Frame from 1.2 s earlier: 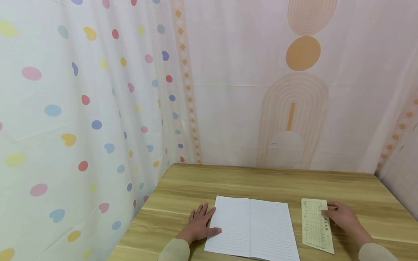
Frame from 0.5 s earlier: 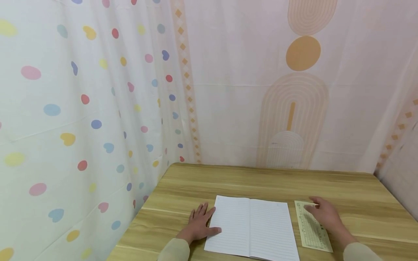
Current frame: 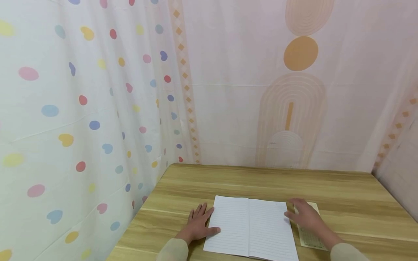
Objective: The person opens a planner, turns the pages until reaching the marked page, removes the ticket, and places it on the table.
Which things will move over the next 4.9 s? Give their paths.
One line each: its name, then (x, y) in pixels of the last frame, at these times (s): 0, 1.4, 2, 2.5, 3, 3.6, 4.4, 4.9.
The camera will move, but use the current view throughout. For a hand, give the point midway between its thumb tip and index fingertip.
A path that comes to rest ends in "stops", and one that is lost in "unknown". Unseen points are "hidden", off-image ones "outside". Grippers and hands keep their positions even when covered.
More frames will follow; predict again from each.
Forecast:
lined planner with light blue cover: (250, 228) (250, 227) (250, 227) (250, 227) (246, 226) (254, 226) (266, 229) (266, 229)
left hand: (207, 216) (208, 206) (210, 201) (205, 199) (203, 195) (222, 192) (248, 234) (246, 234)
right hand: (276, 205) (264, 221) (264, 221) (264, 222) (264, 221) (264, 221) (268, 212) (262, 221)

